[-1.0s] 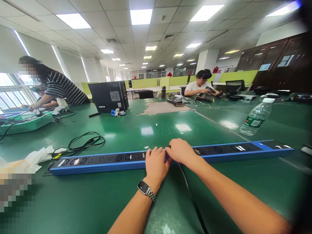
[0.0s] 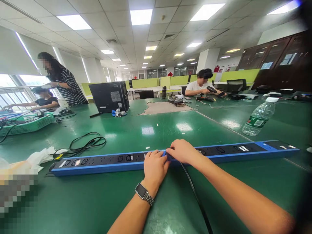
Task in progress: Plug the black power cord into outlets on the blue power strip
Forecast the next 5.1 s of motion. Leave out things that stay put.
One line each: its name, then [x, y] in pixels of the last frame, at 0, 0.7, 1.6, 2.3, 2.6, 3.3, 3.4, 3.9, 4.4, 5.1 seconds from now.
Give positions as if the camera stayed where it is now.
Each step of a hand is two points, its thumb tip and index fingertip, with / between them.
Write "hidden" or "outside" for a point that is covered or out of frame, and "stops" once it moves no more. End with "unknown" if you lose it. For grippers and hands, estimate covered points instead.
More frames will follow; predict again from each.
black power cord: [194, 191] [193, 193] [199, 191] [196, 192] [187, 194] [187, 194] [186, 194] [193, 193] [183, 191] [190, 184]
left hand: [168, 162]/[168, 161] [167, 163]/[165, 154] [171, 164]/[172, 156] [170, 163]/[170, 162] [169, 163]/[170, 162] [169, 164]/[170, 160] [169, 164]/[170, 160] [167, 162]/[168, 160] [166, 162]/[164, 158] [166, 163]/[161, 152]
right hand: [169, 149]/[173, 154] [170, 149]/[174, 155] [173, 150]/[178, 159] [173, 151]/[177, 160] [171, 148]/[174, 151] [170, 149]/[172, 151] [169, 149]/[171, 150] [171, 150]/[175, 157] [165, 150]/[168, 155] [171, 141]/[173, 144]

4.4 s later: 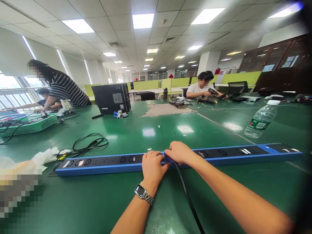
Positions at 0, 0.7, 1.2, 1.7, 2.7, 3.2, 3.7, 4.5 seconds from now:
black power cord: [186, 192] [192, 185] [229, 191] [222, 193] [194, 195] [195, 197] [196, 194] [184, 192]
left hand: [168, 163]/[166, 159] [169, 165]/[164, 154] [168, 165]/[163, 154] [168, 164]/[163, 151] [172, 162]/[169, 149] unknown
right hand: [167, 151]/[170, 157] [173, 142]/[176, 146] [195, 149]/[198, 154] [194, 147]/[197, 151] [173, 150]/[175, 152] [174, 149]/[176, 153] [174, 150]/[177, 154] [177, 148]/[177, 147]

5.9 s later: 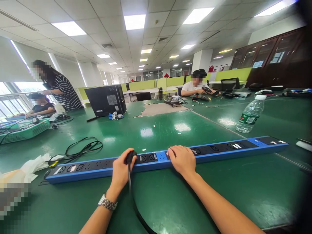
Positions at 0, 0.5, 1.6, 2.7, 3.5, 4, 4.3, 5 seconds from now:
black power cord: [131, 195] [167, 192] [178, 190] [179, 192] [182, 190] [177, 195] [187, 185] [218, 184]
left hand: [135, 155]/[134, 150] [163, 153]/[165, 148] [166, 154]/[167, 148] [165, 159]/[161, 149] [160, 165]/[162, 159] [159, 165]/[158, 154] stops
right hand: [170, 148]/[169, 151] [170, 149]/[169, 150] [170, 149]/[169, 150] [166, 151]/[166, 153] [165, 151]/[164, 154] [159, 154]/[159, 153] [164, 139]/[165, 142] [185, 148]/[186, 149]

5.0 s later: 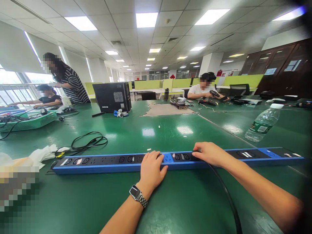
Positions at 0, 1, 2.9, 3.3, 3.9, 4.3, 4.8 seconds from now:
black power cord: [228, 192] [194, 193] [192, 198] [190, 196] [191, 196] [191, 195] [188, 195]
right hand: [193, 152]/[194, 153] [171, 149]/[171, 151] [173, 151]/[173, 152] [173, 151]/[173, 152] [173, 151]/[173, 152] [174, 151]/[174, 152] [169, 152]/[169, 153]

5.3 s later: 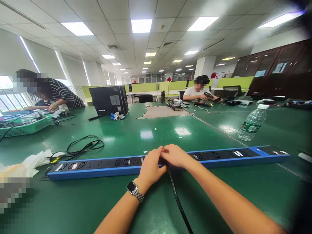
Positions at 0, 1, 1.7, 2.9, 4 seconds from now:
black power cord: [175, 194] [173, 193] [125, 199] [131, 204] [131, 204]
left hand: [164, 165]/[163, 148] [161, 157]/[164, 149] [131, 153]/[131, 149] [136, 159]/[137, 152] [136, 160]/[137, 152]
right hand: [162, 152]/[162, 158] [175, 152]/[173, 154] stops

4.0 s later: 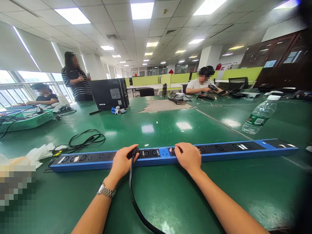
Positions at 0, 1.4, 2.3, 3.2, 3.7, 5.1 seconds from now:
black power cord: [132, 196] [170, 187] [125, 186] [164, 184] [169, 185] [175, 187]
left hand: [137, 153]/[138, 146] [165, 152]/[168, 145] [136, 153]/[136, 148] [167, 150]/[166, 143] [170, 151]/[171, 145] [167, 152]/[169, 146]

